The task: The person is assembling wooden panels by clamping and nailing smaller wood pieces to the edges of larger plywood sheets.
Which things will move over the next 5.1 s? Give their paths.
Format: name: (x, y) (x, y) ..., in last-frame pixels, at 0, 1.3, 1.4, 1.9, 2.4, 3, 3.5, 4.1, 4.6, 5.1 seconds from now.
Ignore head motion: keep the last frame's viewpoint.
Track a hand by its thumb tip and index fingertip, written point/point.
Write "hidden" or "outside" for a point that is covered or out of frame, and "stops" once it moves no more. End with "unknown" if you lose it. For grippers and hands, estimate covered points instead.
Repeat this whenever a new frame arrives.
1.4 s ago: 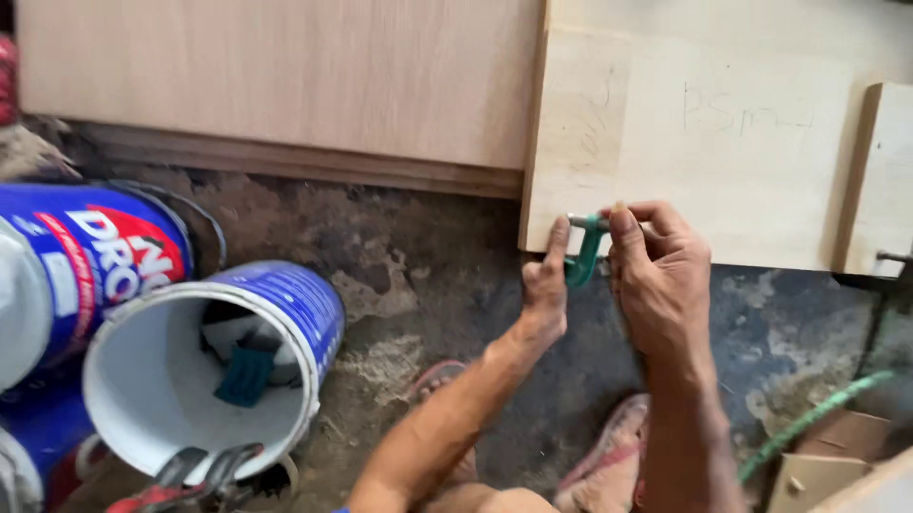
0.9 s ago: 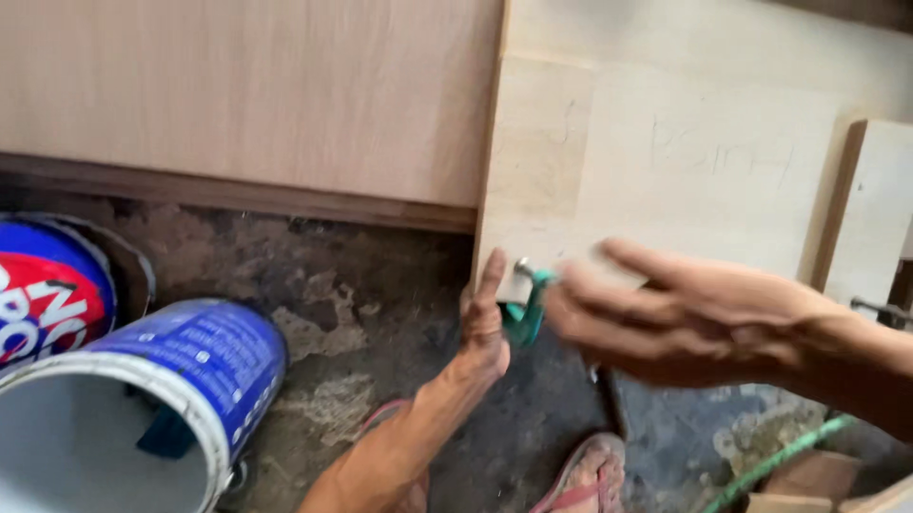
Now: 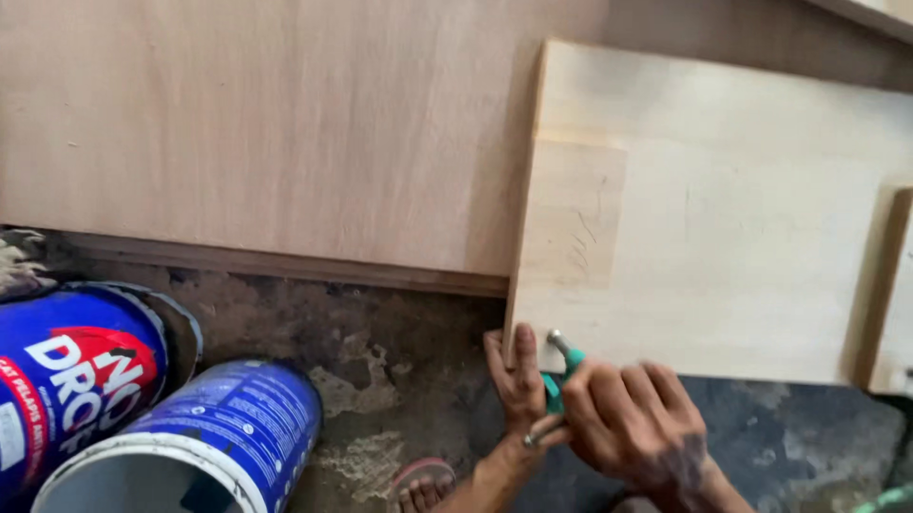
green C-clamp: (562, 376) (538, 333) stops
dark-handled hammer: (639, 447) (639, 447) (639, 447) (639, 447) (639, 447) (639, 447) (639, 447) (714, 254) (712, 305) (711, 366)
left hand: (522, 334)/(524, 346) (514, 382)/(464, 299) (514, 381)/(470, 311) (457, 392)/(471, 351) (494, 299)/(497, 273) (469, 311)/(505, 288) (507, 402)/(512, 401) (559, 328)/(580, 291) (548, 318)/(573, 292) (542, 318)/(572, 291)
right hand: (557, 409)/(587, 379) (587, 457)/(579, 444) (599, 462)/(584, 449) (560, 360)/(561, 389) (527, 318)/(568, 282) (572, 352)/(582, 301) (660, 500)/(691, 486) (506, 502)/(501, 492) (425, 471)/(412, 442) (413, 479)/(408, 496)

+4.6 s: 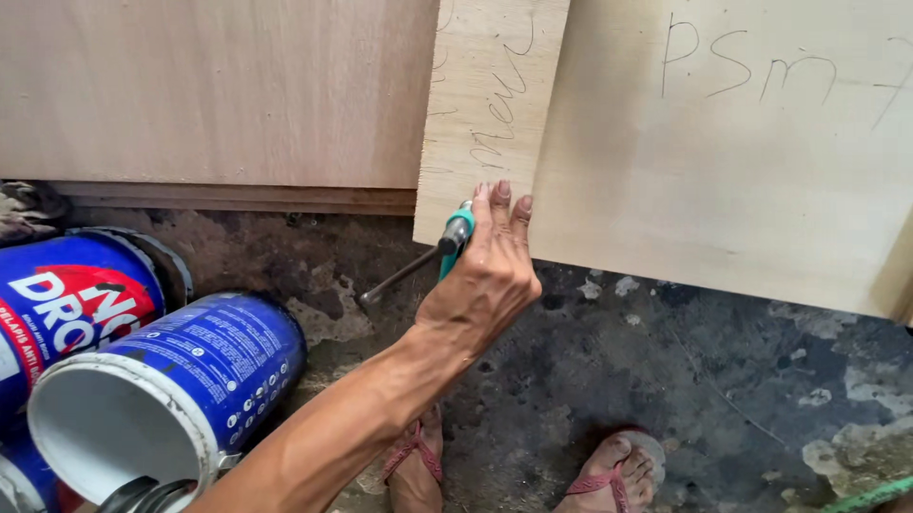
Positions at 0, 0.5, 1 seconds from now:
dark-handled hammer: (759, 208) (741, 286) (721, 378)
left hand: (496, 234)/(526, 200) (492, 234)/(527, 199) (417, 289)/(413, 273)
right hand: (431, 399)/(421, 372) (423, 405)/(418, 421) (713, 427)/(730, 412)

